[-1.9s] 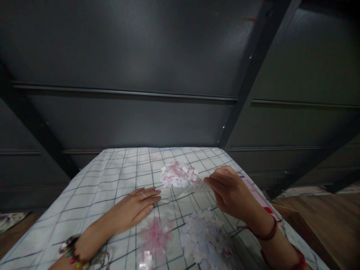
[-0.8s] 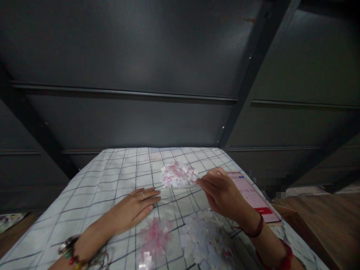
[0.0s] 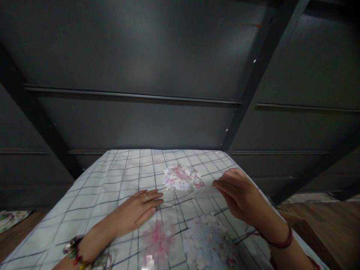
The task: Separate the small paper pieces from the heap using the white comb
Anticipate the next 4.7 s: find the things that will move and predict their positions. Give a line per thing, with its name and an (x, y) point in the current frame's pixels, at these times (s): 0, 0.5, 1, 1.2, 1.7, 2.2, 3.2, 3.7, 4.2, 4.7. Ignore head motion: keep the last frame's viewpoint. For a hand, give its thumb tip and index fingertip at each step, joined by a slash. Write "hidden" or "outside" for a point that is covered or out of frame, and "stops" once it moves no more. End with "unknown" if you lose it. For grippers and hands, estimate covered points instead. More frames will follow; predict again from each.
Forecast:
white plastic comb: (202, 191) (207, 188) (216, 196) (218, 196) (220, 197) (220, 198) (213, 194) (214, 193) (212, 193) (211, 193)
right hand: (222, 187)/(211, 190) (224, 182)/(217, 189) (229, 187)/(223, 194) (230, 189)/(224, 196) (228, 194)/(222, 199) (228, 193)/(222, 198) (222, 188)/(215, 191) (222, 188)/(215, 191) (220, 189)/(213, 191) (223, 189)/(219, 198)

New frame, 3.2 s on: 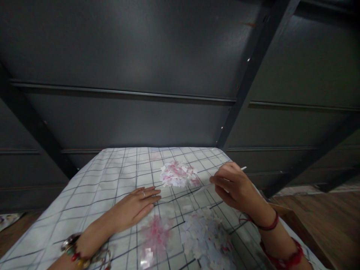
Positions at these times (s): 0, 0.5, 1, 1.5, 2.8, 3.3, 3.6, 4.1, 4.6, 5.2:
white plastic comb: (208, 187) (210, 187) (207, 187) (207, 187) (209, 193) (208, 193) (206, 193) (211, 193) (194, 189) (175, 211)
right hand: (217, 182)/(210, 185) (217, 182)/(210, 185) (215, 182)/(209, 185) (217, 183)/(214, 191) (218, 184)/(218, 194) (222, 183)/(221, 194) (219, 184)/(218, 193) (221, 185)/(221, 195) (207, 183)/(203, 192) (188, 201)/(185, 210)

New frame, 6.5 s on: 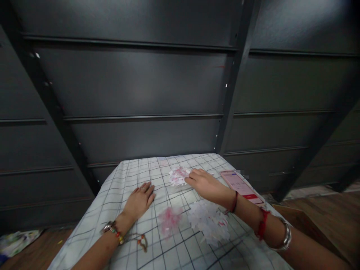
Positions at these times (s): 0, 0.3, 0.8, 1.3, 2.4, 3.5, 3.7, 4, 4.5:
white plastic comb: (184, 188) (201, 195) (205, 197) (207, 199) (212, 192) (209, 204) (214, 217) (227, 240) (261, 254)
pile of white paper pieces: (209, 220) (209, 220) (209, 220) (209, 220) (209, 220) (209, 220) (219, 235) (231, 268) outside
left hand: (154, 195)/(154, 187) (161, 196)/(164, 187) (174, 199)/(178, 193) (170, 199)/(175, 192) (169, 199)/(175, 192) (170, 198)/(174, 191) stops
right hand: (192, 180)/(189, 183) (209, 184)/(205, 188) (214, 189)/(209, 194) (217, 190)/(212, 196) (227, 191)/(218, 194) (222, 200)/(215, 205) (228, 210)/(220, 212) (244, 235)/(237, 239) (262, 241)/(253, 243)

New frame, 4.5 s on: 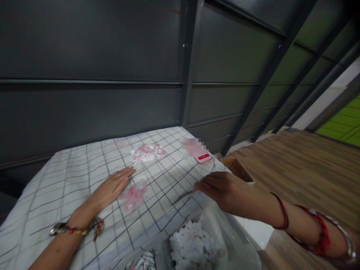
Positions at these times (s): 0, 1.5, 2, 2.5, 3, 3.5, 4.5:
white plastic comb: (202, 200) (116, 178) (126, 179) (105, 200) (36, 266) outside (147, 198)
pile of pink paper pieces: (133, 196) (133, 196) (133, 196) (124, 215) (93, 260) outside outside
left hand: (129, 179)/(134, 171) (83, 202)/(91, 188) (82, 203)/(91, 189) (74, 206)/(84, 192) (60, 221)/(71, 203) (56, 229)/(67, 210) (75, 261)/(90, 251)
right hand: (203, 190)/(198, 193) (127, 175)/(123, 178) (141, 176)/(136, 181) (121, 199)/(114, 205) (63, 263)/(58, 263) outside (156, 262)/(164, 267)

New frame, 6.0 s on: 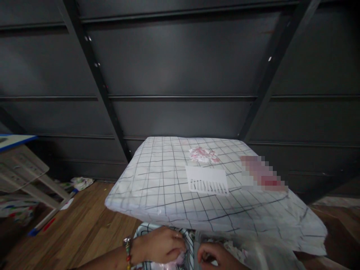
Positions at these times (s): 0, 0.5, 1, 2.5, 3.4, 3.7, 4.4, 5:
white plastic comb: (207, 180) (207, 180) (204, 179) (214, 141) (218, 141) (219, 142) (220, 146) (222, 146)
mixed pink and white paper heap: (204, 156) (204, 156) (204, 156) (201, 153) (202, 151) (203, 151) (204, 147) (204, 147)
left hand: (179, 254)/(183, 261) (161, 207)/(161, 208) (169, 195)/(166, 196) (195, 162)/(190, 153) stops

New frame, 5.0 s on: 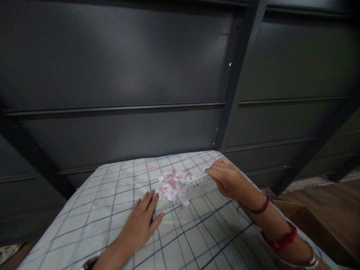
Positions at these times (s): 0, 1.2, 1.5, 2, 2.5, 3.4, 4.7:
white plastic comb: (199, 187) (194, 188) (192, 191) (194, 195) (192, 196) (185, 196) (182, 201)
small pink paper piece: (184, 205) (181, 214) (181, 214) (179, 217) (165, 225) stops
left hand: (161, 215)/(158, 196) (162, 215)/(159, 196) (162, 214)/(159, 196) (162, 214)/(159, 196) (162, 214)/(159, 196) (155, 208)/(156, 196) (155, 209)/(153, 195)
right hand: (215, 174)/(209, 180) (211, 179)/(205, 184) (210, 180)/(204, 186) (209, 180)/(206, 187) (207, 181)/(204, 188) (203, 184)/(196, 187) (203, 190)/(191, 191)

